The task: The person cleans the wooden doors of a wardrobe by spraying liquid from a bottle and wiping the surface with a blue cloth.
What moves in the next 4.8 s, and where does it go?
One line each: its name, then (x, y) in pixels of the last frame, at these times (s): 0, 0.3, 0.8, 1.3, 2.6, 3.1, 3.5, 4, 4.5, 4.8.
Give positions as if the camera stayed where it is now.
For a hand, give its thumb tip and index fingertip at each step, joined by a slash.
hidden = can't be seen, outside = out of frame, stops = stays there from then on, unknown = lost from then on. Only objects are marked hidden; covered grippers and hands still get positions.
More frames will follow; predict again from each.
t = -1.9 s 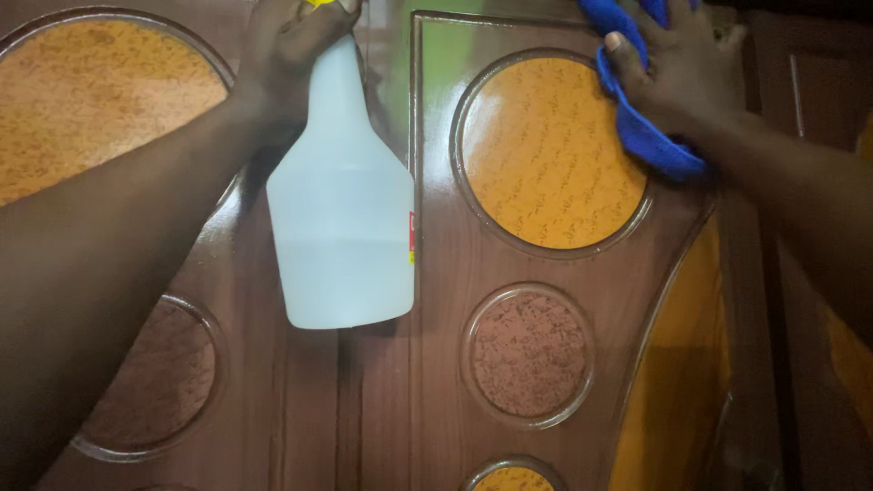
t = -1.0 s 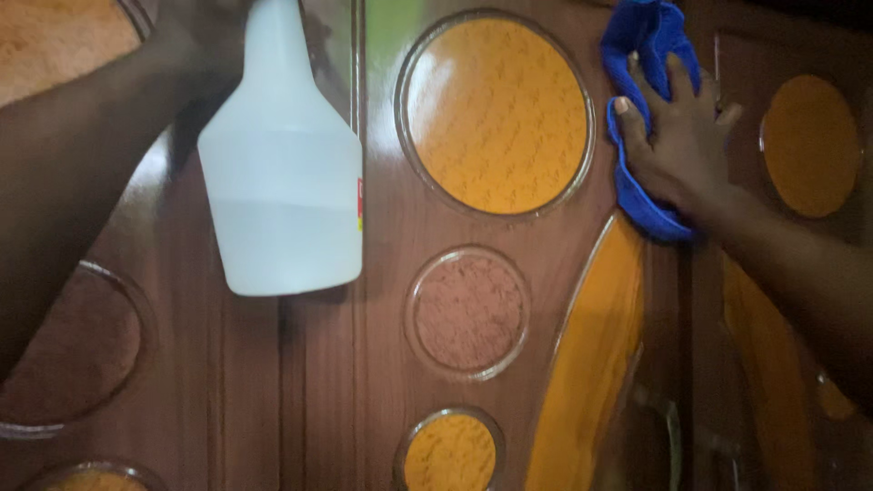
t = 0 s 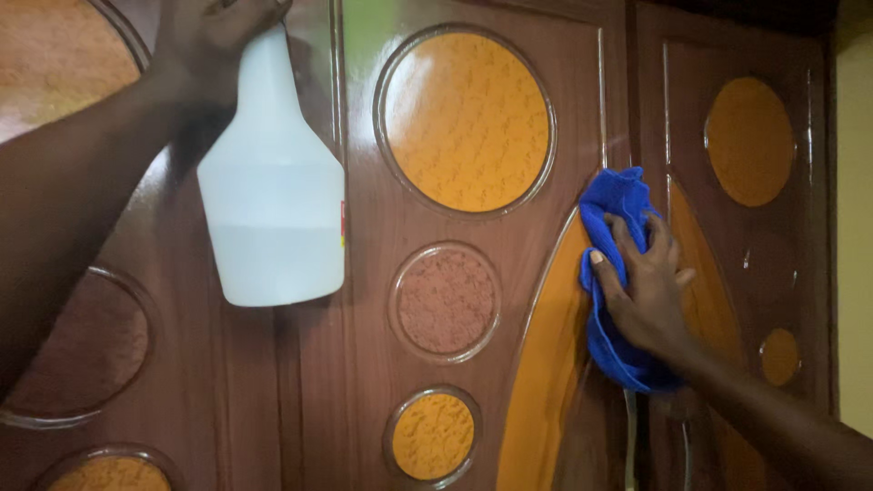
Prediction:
white spray bottle with yellow and blue trigger: (271, 168) (274, 145) (290, 111) (272, 118) (277, 128) (260, 118) (278, 107) (277, 106) (281, 116) (272, 116)
blue cloth: (625, 273) (619, 197) (626, 85) (522, 56) (532, 86) (590, 72) (632, 61) (566, 21) (458, 15) (451, 9)
left hand: (280, 4)/(281, 13) outside/(276, 0) outside outside outside outside outside outside outside outside
right hand: (595, 258)/(611, 217) (591, 174)/(612, 138) (597, 41)/(634, 2) outside (439, 21)/(458, 9) unknown

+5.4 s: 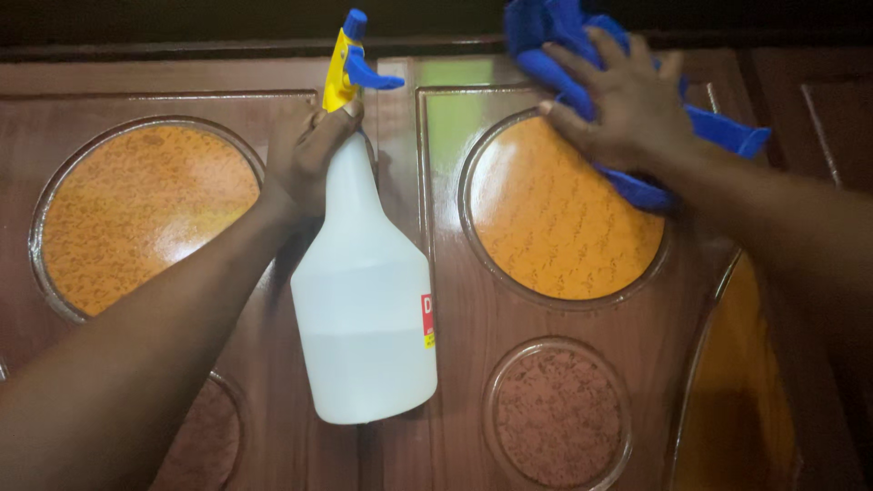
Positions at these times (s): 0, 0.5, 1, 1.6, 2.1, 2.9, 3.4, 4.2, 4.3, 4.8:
white spray bottle with yellow and blue trigger: (359, 265) (344, 255) (371, 258) (396, 263) (391, 257) (396, 266) (423, 285) (436, 335) (439, 344) (421, 374)
blue cloth: (621, 102) (709, 121) (732, 108) (560, 127) (572, 143) (636, 271) (654, 249) (663, 233) (681, 236) (684, 251)
left hand: (351, 109)/(362, 152) (339, 93)/(353, 137) (365, 108)/(368, 133) (395, 111)/(389, 160) (390, 103)/(381, 155) (398, 114)/(394, 162) (424, 137)/(397, 182) (432, 188)/(411, 231) (429, 194)/(414, 234) (428, 235)/(433, 243)
right hand: (545, 117)/(553, 47) (630, 107)/(653, 38) (674, 96)/(713, 45) (486, 135)/(489, 78) (511, 199)/(472, 156) (595, 337)/(584, 317) (615, 295)/(568, 259) (596, 260)/(577, 203) (604, 255)/(596, 197) (611, 264)/(616, 198)

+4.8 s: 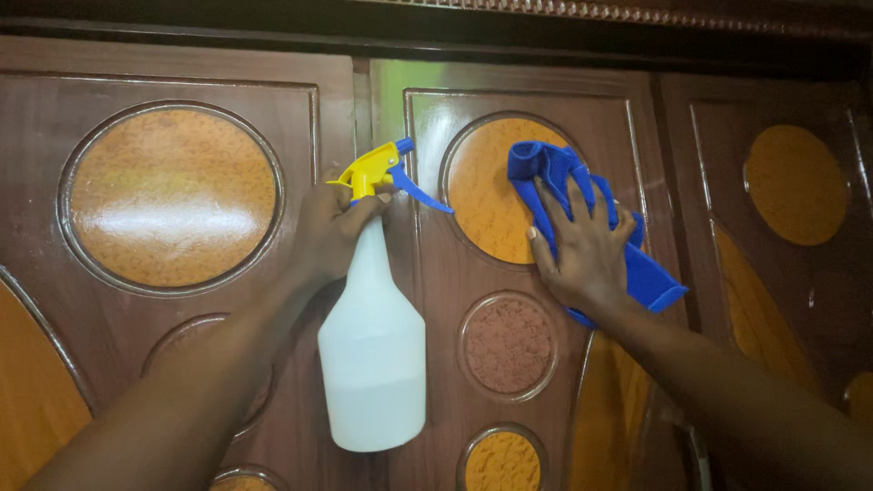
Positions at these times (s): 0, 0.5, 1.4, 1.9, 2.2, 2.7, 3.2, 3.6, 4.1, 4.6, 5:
white spray bottle with yellow and blue trigger: (371, 318) (370, 342) (377, 391) (383, 391) (388, 392) (388, 394) (395, 383) (411, 358) (404, 376) (411, 390) (411, 375)
blue cloth: (587, 229) (581, 233) (584, 239) (590, 243) (576, 245) (472, 258) (479, 260) (482, 264) (470, 271) (454, 301) (453, 321)
left hand: (382, 203)/(386, 210) (380, 226)/(376, 235) (397, 287)/(404, 274) (405, 330)/(405, 322) (412, 334)/(418, 320) (410, 332)/(415, 312) (417, 321)/(416, 313) (427, 284)/(430, 281) (424, 289)/(434, 269) (427, 338)/(428, 322) (424, 373)/(431, 349)
right hand: (532, 236)/(541, 182) (531, 241)/(538, 185) (530, 246)/(536, 192) (537, 245)/(543, 193) (522, 236)/(531, 190) (435, 297)/(411, 247) (439, 305)/(426, 272) (448, 305)/(432, 275) (437, 296)/(454, 251) (432, 337)/(439, 267) (435, 358)/(434, 289)

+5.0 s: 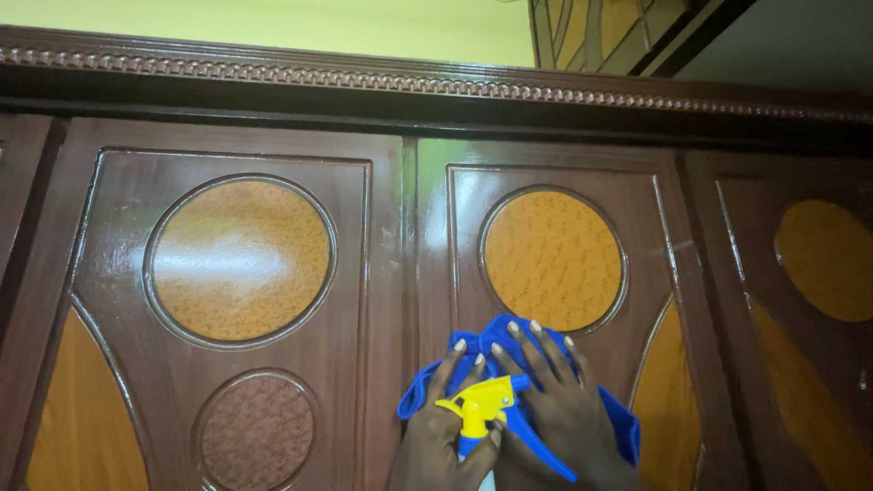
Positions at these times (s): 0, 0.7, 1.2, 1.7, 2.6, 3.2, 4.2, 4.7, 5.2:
white spray bottle with yellow and blue trigger: (477, 436) (476, 426) (475, 418) (625, 384) (680, 316) (686, 318) (680, 297) (682, 305) (682, 312)
blue cloth: (518, 379) (519, 387) (516, 390) (519, 373) (510, 274) (546, 309) (501, 270) (513, 322) (497, 232)
left hand: (492, 434)/(496, 408) (493, 431)/(492, 401) (497, 410)/(487, 383) (557, 379)/(494, 342) (555, 275)/(514, 173) (578, 314)/(583, 224) (539, 268)/(485, 195) (550, 334)/(534, 233) (533, 220)/(455, 167)
right hand: (500, 418)/(499, 345) (540, 450)/(535, 435) (521, 451)/(519, 433) (599, 352)/(600, 351) (629, 273)/(633, 274) (634, 269)/(631, 262) (634, 256)/(642, 261) (636, 264)/(646, 255) (638, 265)/(644, 255)

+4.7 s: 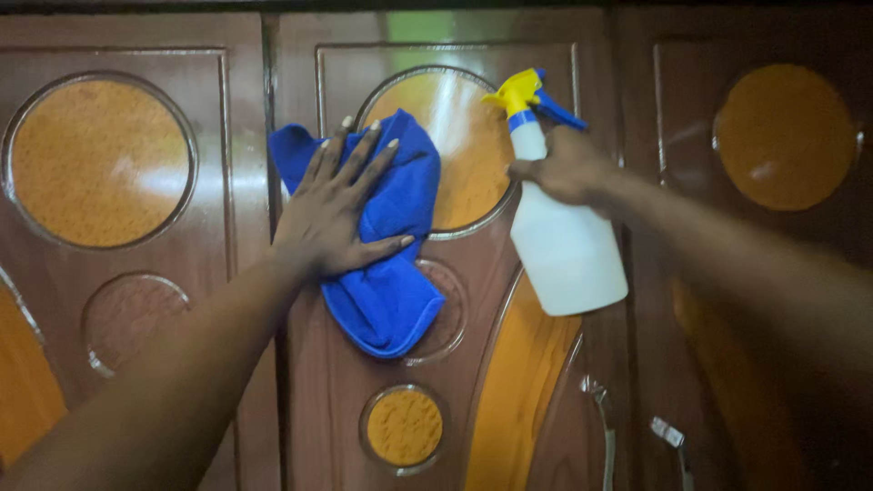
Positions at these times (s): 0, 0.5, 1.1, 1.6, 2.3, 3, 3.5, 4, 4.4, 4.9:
white spray bottle with yellow and blue trigger: (557, 215) (552, 221) (551, 214) (580, 137) (588, 261) (595, 337) (613, 340) (621, 340) (611, 338) (594, 345)
blue cloth: (371, 229) (365, 141) (388, 148) (398, 161) (385, 158) (388, 262) (392, 384) (403, 289) (460, 330) (495, 312)
left hand: (410, 242)/(392, 140) (400, 128)/(312, 69) (426, 147)/(366, 64) (430, 156)/(374, 77) (421, 159)/(365, 79) (423, 266)/(379, 181) (421, 392)/(403, 292) (439, 293)/(394, 205) (492, 338)/(463, 244) (501, 302)/(512, 248)
right hand: (511, 174)/(531, 166) (510, 174)/(525, 166) (503, 170)/(517, 157) (545, 52)/(549, 59) (553, 183)/(563, 195) (559, 280)/(582, 243) (583, 286)/(591, 252) (590, 285)/(614, 224) (579, 277)/(609, 212) (564, 275)/(588, 219)

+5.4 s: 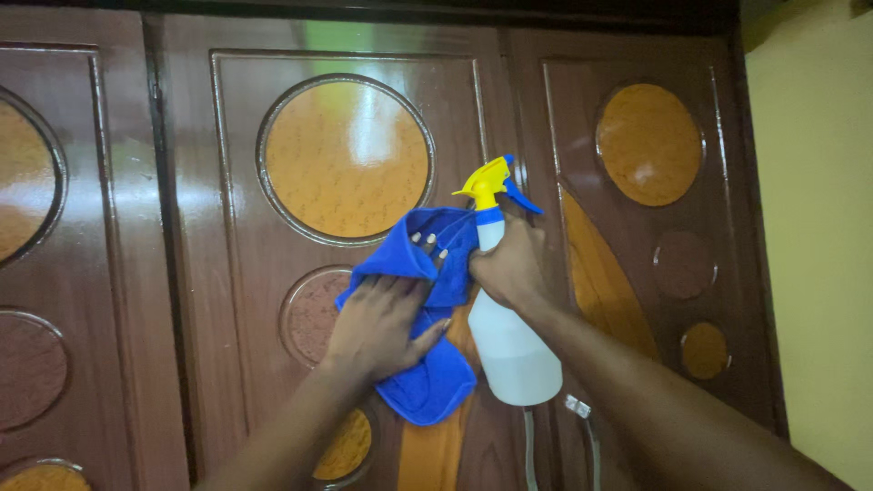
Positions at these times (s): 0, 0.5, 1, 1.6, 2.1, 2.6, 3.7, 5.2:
white spray bottle with yellow and blue trigger: (505, 303) (504, 304) (517, 304) (521, 299) (522, 303) (523, 303) (522, 307) (527, 310)
blue cloth: (416, 311) (357, 288) (278, 273) (289, 322) (292, 328) (317, 338) (383, 354) (326, 359)
left hand: (446, 323)/(438, 251) (378, 314)/(382, 236) (304, 295)/(288, 217) (331, 339)/(285, 269) (332, 343)/(284, 274) (345, 354)/(324, 288) (396, 382)/(404, 325) (336, 390)/(343, 297)
right hand: (479, 245)/(494, 198) (477, 254)/(500, 193) (487, 253)/(504, 213) (496, 252)/(507, 227) (493, 255)/(507, 234) (496, 254)/(506, 244) (491, 255)/(505, 236) (495, 257)/(507, 232)

